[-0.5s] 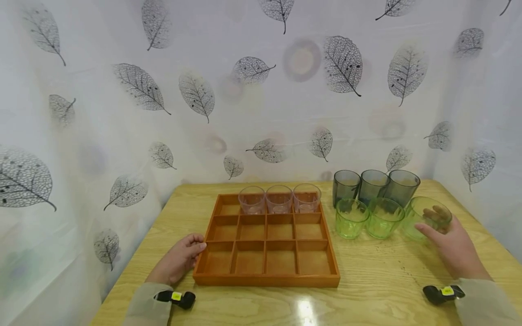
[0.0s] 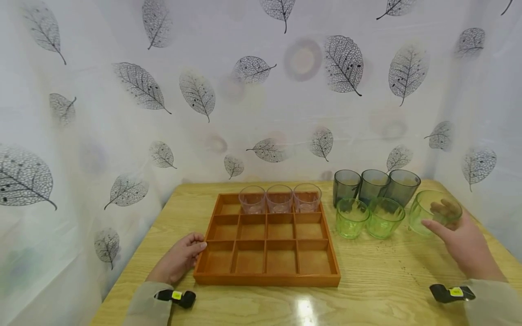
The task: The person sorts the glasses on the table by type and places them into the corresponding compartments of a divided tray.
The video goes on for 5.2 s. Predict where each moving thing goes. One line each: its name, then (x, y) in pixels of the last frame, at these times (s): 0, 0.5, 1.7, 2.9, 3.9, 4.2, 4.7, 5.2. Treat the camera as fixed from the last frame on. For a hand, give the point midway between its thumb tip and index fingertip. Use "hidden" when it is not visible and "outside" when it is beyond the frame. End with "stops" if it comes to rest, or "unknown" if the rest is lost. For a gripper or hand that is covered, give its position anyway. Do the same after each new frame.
green glass: (433, 214) (434, 205) (363, 196) (288, 197) (256, 213) (255, 219) (254, 221) (252, 222)
right hand: (432, 209) (432, 202) (362, 191) (286, 193) (256, 208) (254, 215) (253, 218) (253, 220)

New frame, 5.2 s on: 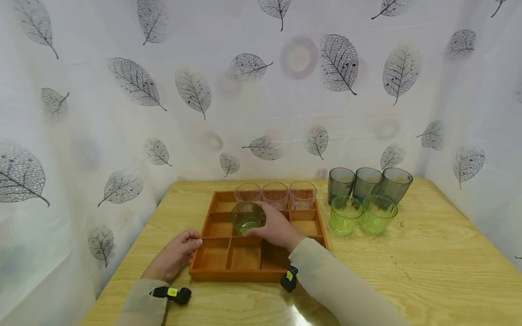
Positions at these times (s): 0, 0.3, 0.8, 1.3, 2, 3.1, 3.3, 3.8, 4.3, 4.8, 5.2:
right hand: (249, 217) (250, 216) (252, 211) (257, 205) (294, 193) (371, 188) (378, 190) (391, 198) (385, 204) (383, 207) (380, 209)

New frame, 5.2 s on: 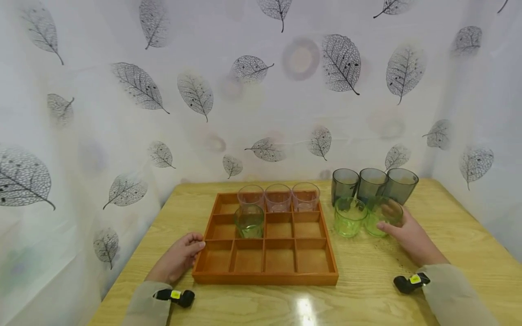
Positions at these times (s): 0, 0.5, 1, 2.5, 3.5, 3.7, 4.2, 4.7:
green glass: (383, 216) (383, 217) (382, 217) (384, 219) (343, 215) (331, 213) (309, 213) (290, 214)
right hand: (385, 211) (384, 212) (384, 212) (383, 211) (341, 208) (330, 208) (306, 207) (288, 209)

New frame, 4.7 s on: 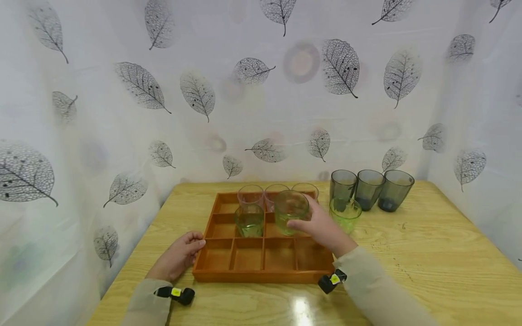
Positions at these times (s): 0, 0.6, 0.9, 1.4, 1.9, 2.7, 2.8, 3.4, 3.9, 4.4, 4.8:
green glass: (291, 213) (283, 217) (282, 218) stops
right hand: (289, 208) (282, 212) (282, 214) (282, 214) (281, 215) (287, 212) (289, 211) (304, 201) (317, 195) (333, 192) (352, 194)

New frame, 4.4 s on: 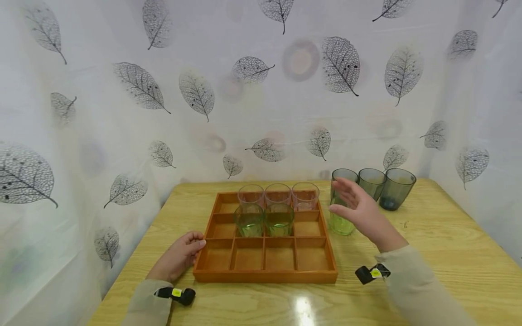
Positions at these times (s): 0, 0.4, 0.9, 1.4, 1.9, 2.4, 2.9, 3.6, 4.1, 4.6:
green glass: (342, 222) (342, 222) (342, 222) (342, 222) (342, 222) (350, 216) (348, 215) (344, 210) (335, 209) (321, 211)
right hand: (334, 191) (353, 194) (357, 200) (353, 204) (350, 206) (348, 207) (349, 206) (343, 202) (334, 202) (321, 203)

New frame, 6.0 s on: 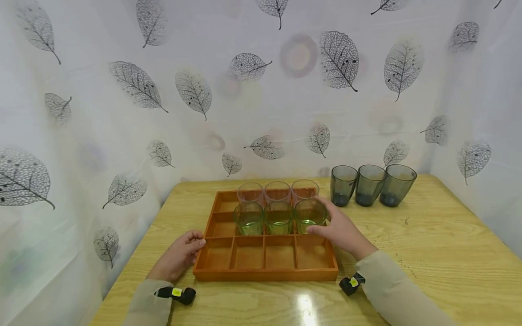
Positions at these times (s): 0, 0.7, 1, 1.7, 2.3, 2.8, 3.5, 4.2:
right hand: (310, 212) (312, 212) (313, 210) (330, 197) (370, 179) (405, 167) (409, 168) (397, 179)

